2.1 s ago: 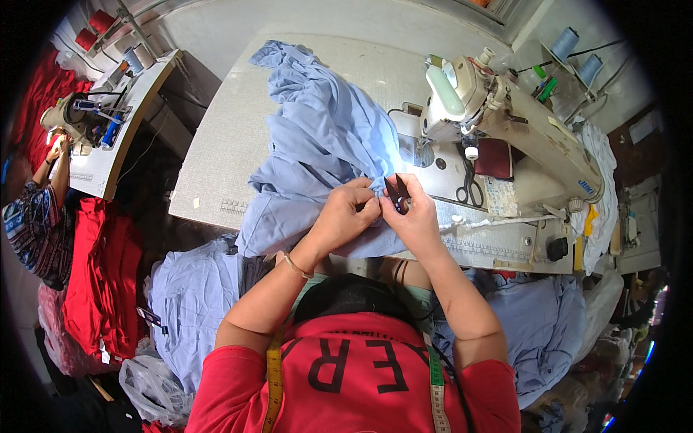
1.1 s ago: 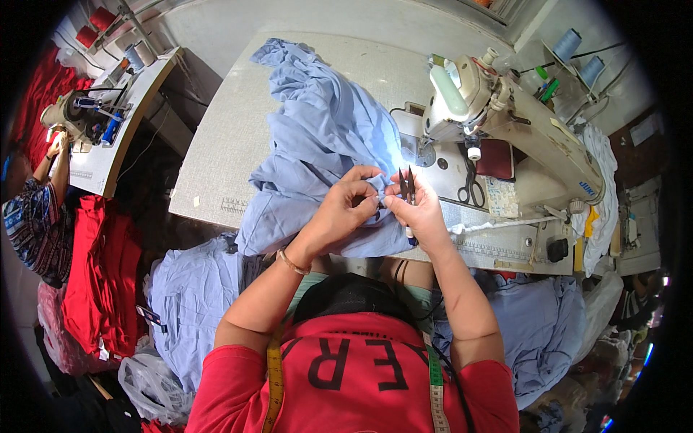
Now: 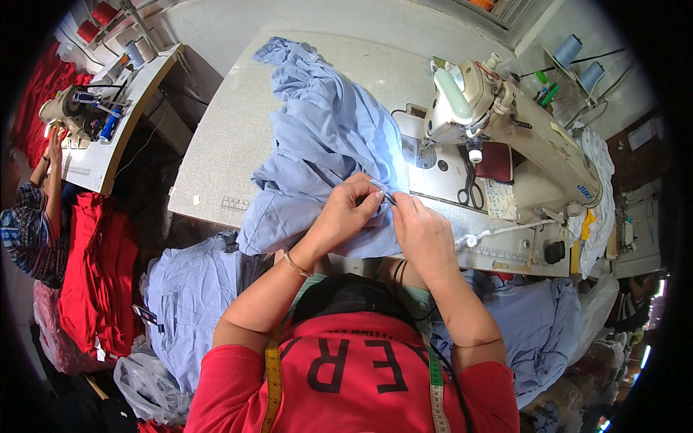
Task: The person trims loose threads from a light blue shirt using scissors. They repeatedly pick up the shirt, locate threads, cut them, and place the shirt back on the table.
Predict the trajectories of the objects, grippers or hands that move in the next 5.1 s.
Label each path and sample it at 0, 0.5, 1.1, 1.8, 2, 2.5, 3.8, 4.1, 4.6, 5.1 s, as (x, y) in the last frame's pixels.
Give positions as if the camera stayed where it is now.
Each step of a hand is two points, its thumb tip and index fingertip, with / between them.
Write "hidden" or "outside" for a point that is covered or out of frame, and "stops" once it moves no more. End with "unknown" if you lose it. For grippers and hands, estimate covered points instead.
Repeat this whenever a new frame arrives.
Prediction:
light blue shirt: (324, 147) (323, 148) (324, 148) (337, 149) (339, 149) (332, 153) (327, 153) (327, 152) (353, 145) (346, 151)
black thread snips with blue handle: (391, 200) (388, 199) (406, 197) (446, 196) (510, 192) (426, 199) (448, 201) stops
left hand: (381, 198)/(380, 199) (379, 198)/(376, 201) (377, 200)/(377, 202) (378, 200)/(379, 198) (381, 201)/(382, 198) (347, 215)/(340, 205) (369, 199)/(363, 189) (371, 203)/(367, 191) (379, 245)/(370, 192) (352, 176)/(353, 169)
right hand: (396, 209)/(401, 202) (388, 209)/(394, 198) (389, 198)/(389, 192) (427, 190)/(432, 185) (500, 193)/(504, 196) (425, 205)/(433, 185) (394, 208)/(388, 171) (398, 213)/(385, 181) (380, 193)/(392, 147) (382, 196)/(379, 154)

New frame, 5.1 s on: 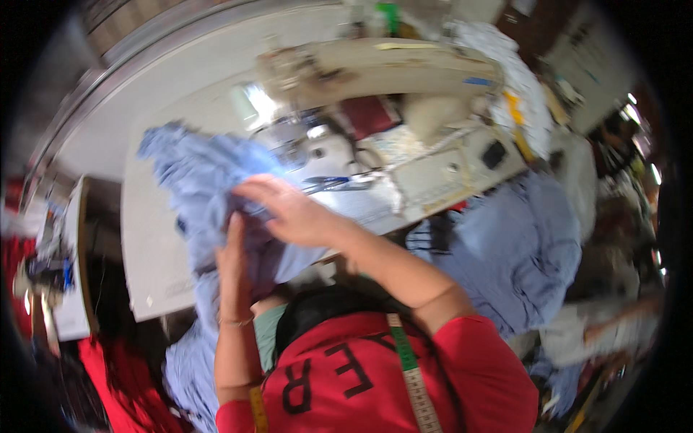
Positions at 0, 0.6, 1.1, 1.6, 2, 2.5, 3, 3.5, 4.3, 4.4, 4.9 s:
light blue shirt: (222, 200) (221, 207) (213, 211) (214, 213) (218, 210) (220, 204) stops
black thread snips with blue handle: (330, 184) (330, 184) (330, 184) (330, 184) (328, 184) (325, 184) (289, 209) (287, 211) (286, 215) stops
left hand: (240, 216)/(244, 207) (231, 215)/(243, 204) (265, 243)/(247, 210) (266, 247)/(257, 223) (251, 228)/(248, 213) (260, 219)/(254, 201) (266, 212)/(260, 194) (270, 214)/(262, 195) stops
right hand: (271, 218)/(242, 188) (278, 207)/(273, 200) (271, 215)/(266, 207) (242, 173)/(229, 163) (302, 182)/(284, 169) (337, 186)/(332, 177) (301, 215)/(299, 201) (299, 216)/(297, 203) (292, 220)/(293, 208) stops

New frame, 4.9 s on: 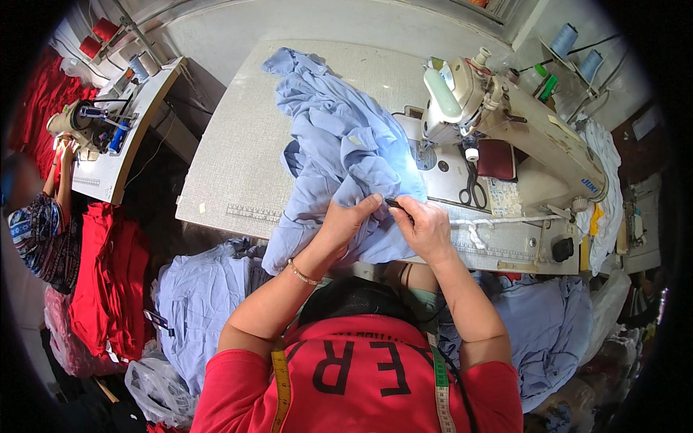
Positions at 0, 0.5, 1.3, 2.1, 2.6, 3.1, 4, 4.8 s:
black thread snips with blue handle: (397, 206) (398, 207) (413, 231) (414, 239) (415, 234) (414, 232) (419, 210) (396, 213)
left hand: (381, 198)/(379, 177) (381, 199)/(379, 178) (381, 228)/(391, 202) (378, 214)/(375, 209) (380, 219)/(378, 213) (378, 216)/(378, 216) (385, 209)/(389, 212) (384, 210)/(387, 210)
right hand: (393, 210)/(399, 205) (392, 210)/(399, 206) (391, 221)/(393, 195) (394, 209)/(390, 200) (397, 213)/(392, 202) (399, 207)/(394, 196) (407, 219)/(409, 203) (400, 224)/(403, 210)

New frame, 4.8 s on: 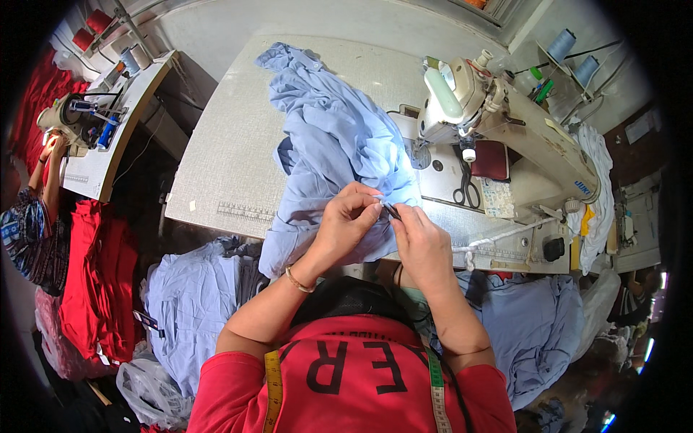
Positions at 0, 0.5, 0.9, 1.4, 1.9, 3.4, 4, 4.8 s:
right hand: (395, 223)/(398, 209) (395, 221)/(398, 207) (395, 224)/(397, 209) (395, 222)/(396, 209) (397, 223)/(397, 210) (393, 213)/(394, 196) (386, 212)/(385, 202) (397, 224)/(395, 212)

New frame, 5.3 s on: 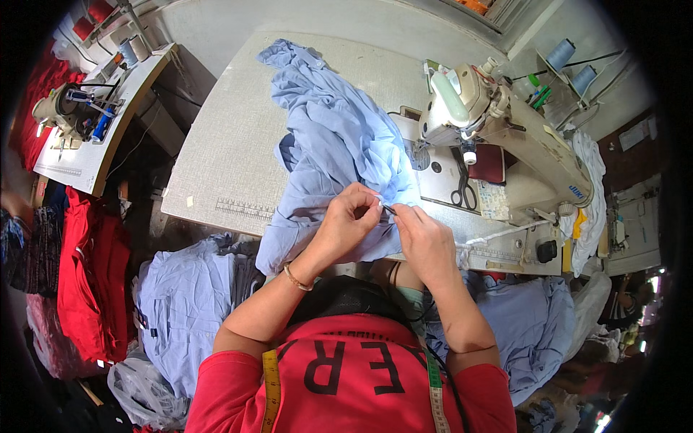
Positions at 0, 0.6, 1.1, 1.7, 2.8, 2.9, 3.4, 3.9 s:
light blue shirt: (330, 152) (331, 152) (330, 152) (329, 152) (331, 152) (331, 153) (343, 159) (344, 159)
black thread snips with blue handle: (391, 211) (393, 211) (390, 211) (386, 209) (422, 202) (417, 205) (485, 186) (465, 196)
right hand: (399, 221)/(398, 210) (398, 218)/(397, 209) (391, 219)/(394, 208) (390, 219)/(393, 210) (406, 206)/(407, 194) (399, 207)/(400, 197) (478, 189)/(481, 189) (462, 199)/(461, 187)

